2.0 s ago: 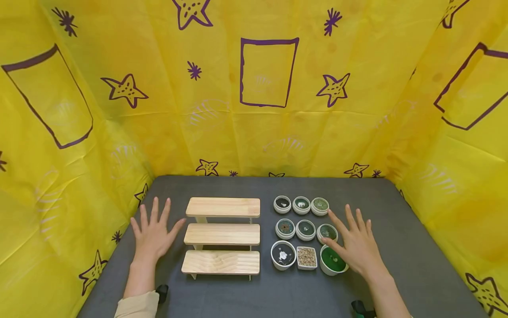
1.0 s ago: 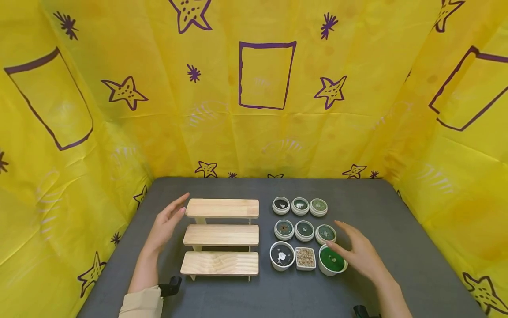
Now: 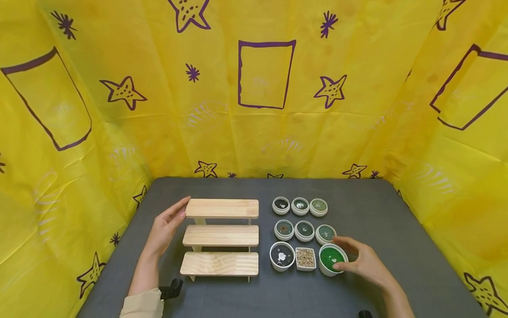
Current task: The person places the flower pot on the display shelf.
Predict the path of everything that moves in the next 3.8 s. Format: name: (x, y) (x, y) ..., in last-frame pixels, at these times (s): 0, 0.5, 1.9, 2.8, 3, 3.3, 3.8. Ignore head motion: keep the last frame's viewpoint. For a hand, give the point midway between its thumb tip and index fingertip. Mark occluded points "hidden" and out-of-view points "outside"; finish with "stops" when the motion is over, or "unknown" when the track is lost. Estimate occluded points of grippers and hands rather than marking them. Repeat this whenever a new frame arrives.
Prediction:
round white pot with bright green filling: (333, 260) (333, 260) (330, 239) (279, 213) (268, 212) (253, 208) (233, 202)
right hand: (331, 254) (330, 260) (329, 239) (277, 210) (264, 209) (249, 206) (229, 199)

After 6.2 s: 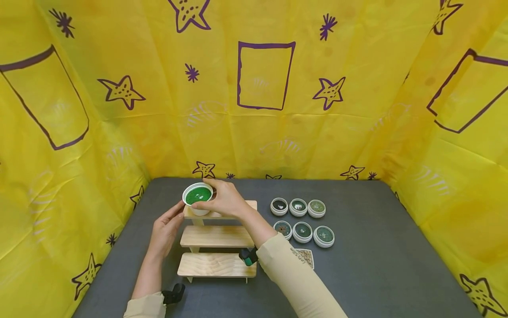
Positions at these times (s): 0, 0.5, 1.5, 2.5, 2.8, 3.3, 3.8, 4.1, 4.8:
right hand: (193, 193) (194, 191) (224, 190) (250, 205) (259, 212) (276, 222) (289, 234) (296, 242) (303, 253)

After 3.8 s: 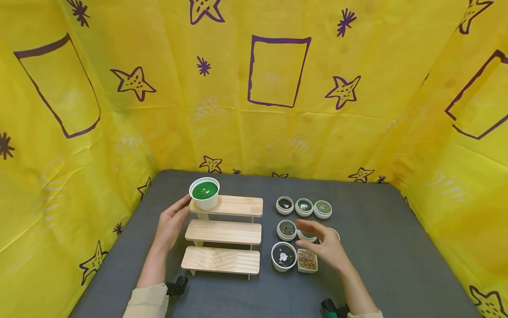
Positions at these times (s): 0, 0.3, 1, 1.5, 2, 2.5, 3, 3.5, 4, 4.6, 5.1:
square white pot with pebbles: (307, 261) (307, 261) (307, 261) (307, 261) (308, 260) (308, 261) (309, 256) (311, 246) (309, 235) (297, 226) (283, 218)
right hand: (295, 234) (302, 243) (308, 254) (308, 262) (308, 263) (308, 263) (310, 257) (312, 248) (310, 237) (299, 227) (286, 220)

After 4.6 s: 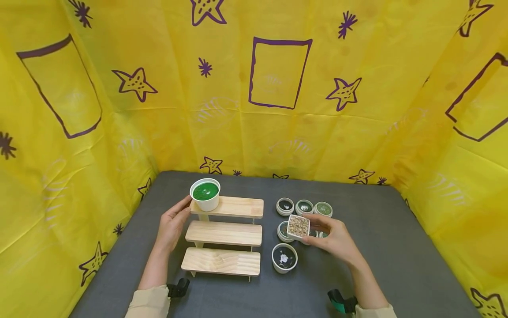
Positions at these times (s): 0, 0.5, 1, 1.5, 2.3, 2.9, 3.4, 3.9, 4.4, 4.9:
square white pot with pebbles: (298, 227) (285, 219) (275, 214) (262, 206) (241, 199) (233, 197) stops
right hand: (300, 228) (287, 221) (277, 216) (263, 206) (241, 201) (234, 196) stops

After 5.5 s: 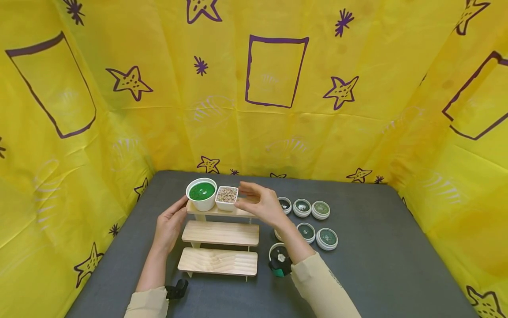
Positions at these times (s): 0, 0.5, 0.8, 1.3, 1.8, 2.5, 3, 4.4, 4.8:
right hand: (233, 194) (241, 196) (246, 198) (254, 203) (260, 208) (268, 218) (271, 229) (277, 249) (279, 253)

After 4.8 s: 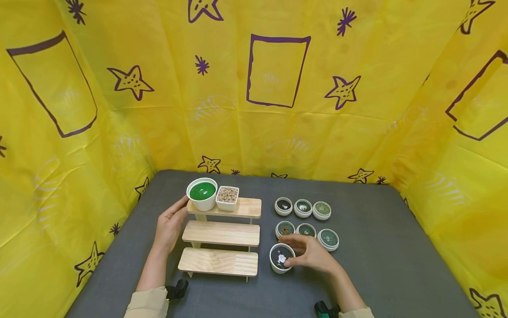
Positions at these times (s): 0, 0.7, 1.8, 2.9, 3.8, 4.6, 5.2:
round white pot with black filling and white patch: (282, 258) (282, 258) (282, 257) (283, 237) (281, 213) (267, 202) (256, 195)
right hand: (280, 253) (280, 258) (279, 256) (281, 236) (279, 211) (265, 200) (254, 192)

